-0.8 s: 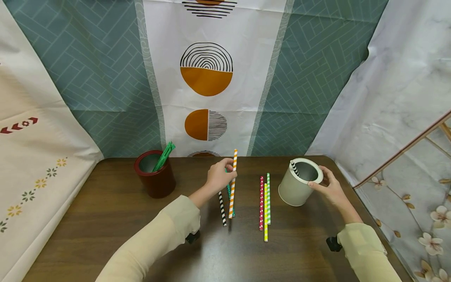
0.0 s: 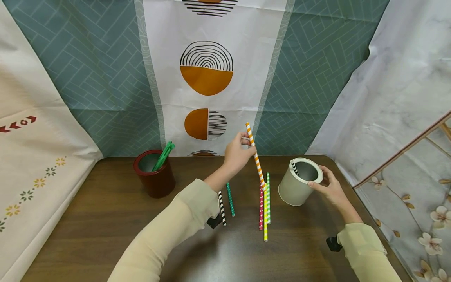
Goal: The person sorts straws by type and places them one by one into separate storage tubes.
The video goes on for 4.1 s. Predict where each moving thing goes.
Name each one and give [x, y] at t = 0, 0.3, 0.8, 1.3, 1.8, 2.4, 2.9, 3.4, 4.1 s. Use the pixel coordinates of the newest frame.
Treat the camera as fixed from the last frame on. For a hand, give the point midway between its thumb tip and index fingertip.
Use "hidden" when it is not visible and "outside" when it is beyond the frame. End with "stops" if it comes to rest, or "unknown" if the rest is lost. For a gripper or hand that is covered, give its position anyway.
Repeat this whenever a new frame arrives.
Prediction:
orange and white striped straw: [256, 156] [261, 150] [270, 146] [278, 153] [286, 160] [291, 167] [295, 168] stops
left hand: [250, 142] [253, 136] [261, 133] [269, 143] [279, 151] [284, 162] [285, 165] [270, 165] [234, 175]

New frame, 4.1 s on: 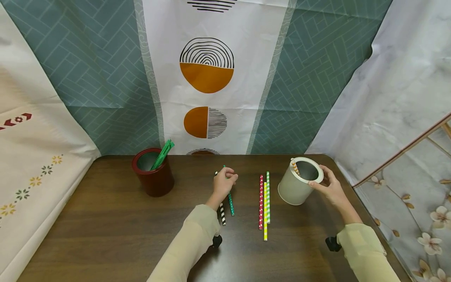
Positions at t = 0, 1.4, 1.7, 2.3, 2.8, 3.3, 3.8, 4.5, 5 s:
black and white striped straw: [221, 201] [220, 199] [220, 199] [219, 194] [222, 181] [234, 169] [251, 157] [277, 146] [281, 151]
left hand: [234, 174] [218, 187] [218, 187] [216, 179] [219, 167] [228, 157] [244, 144] [268, 135] [274, 144]

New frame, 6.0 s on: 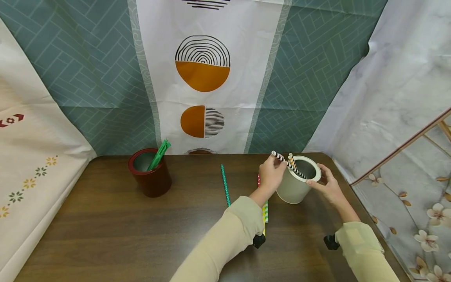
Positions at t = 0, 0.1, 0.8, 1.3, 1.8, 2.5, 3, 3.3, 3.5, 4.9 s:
left hand: [282, 161] [284, 162] [276, 160] [256, 162] [241, 168] [231, 175] [227, 177] [225, 179] [224, 181] [228, 175]

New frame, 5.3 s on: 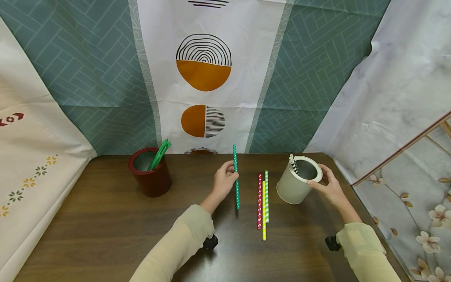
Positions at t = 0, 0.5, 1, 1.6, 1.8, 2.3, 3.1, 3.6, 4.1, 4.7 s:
teal dotted straw: [236, 177] [246, 167] [253, 159] [267, 150] [271, 147] [283, 146] [288, 157] [295, 168] stops
left hand: [234, 167] [243, 158] [250, 150] [263, 143] [267, 139] [278, 140] [285, 156] [287, 161] [270, 165] [259, 180]

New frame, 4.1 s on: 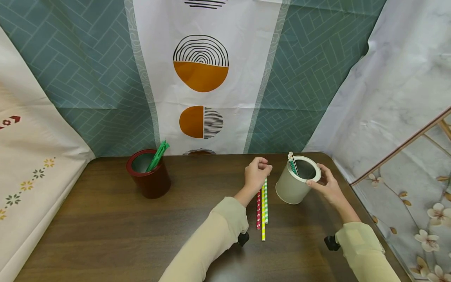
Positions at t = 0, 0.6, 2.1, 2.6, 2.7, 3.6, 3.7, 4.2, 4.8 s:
red straw with white spots: [259, 203] [259, 203] [251, 201] [250, 200] [249, 198] [257, 174] [259, 171] [267, 149] [279, 146]
left hand: [268, 165] [258, 180] [252, 195] [249, 190] [248, 189] [254, 166] [256, 163] [264, 144] [276, 143]

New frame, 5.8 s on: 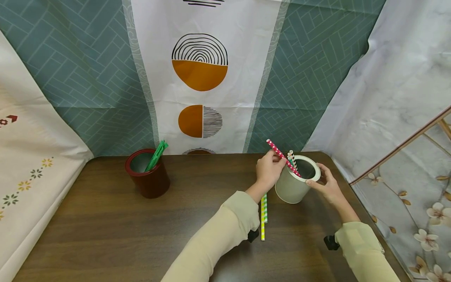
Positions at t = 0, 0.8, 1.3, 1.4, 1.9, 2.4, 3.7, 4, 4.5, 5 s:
red straw with white spots: [284, 158] [295, 168] stops
yellow patterned straw: [262, 211] [262, 211] [262, 211] [262, 211] [262, 211] [262, 211] [257, 209] [255, 209] [257, 201] [261, 190]
left hand: [282, 157] [291, 168] [276, 171] [273, 173] [263, 187] [262, 195] [256, 198] [256, 197] [258, 189] [261, 178]

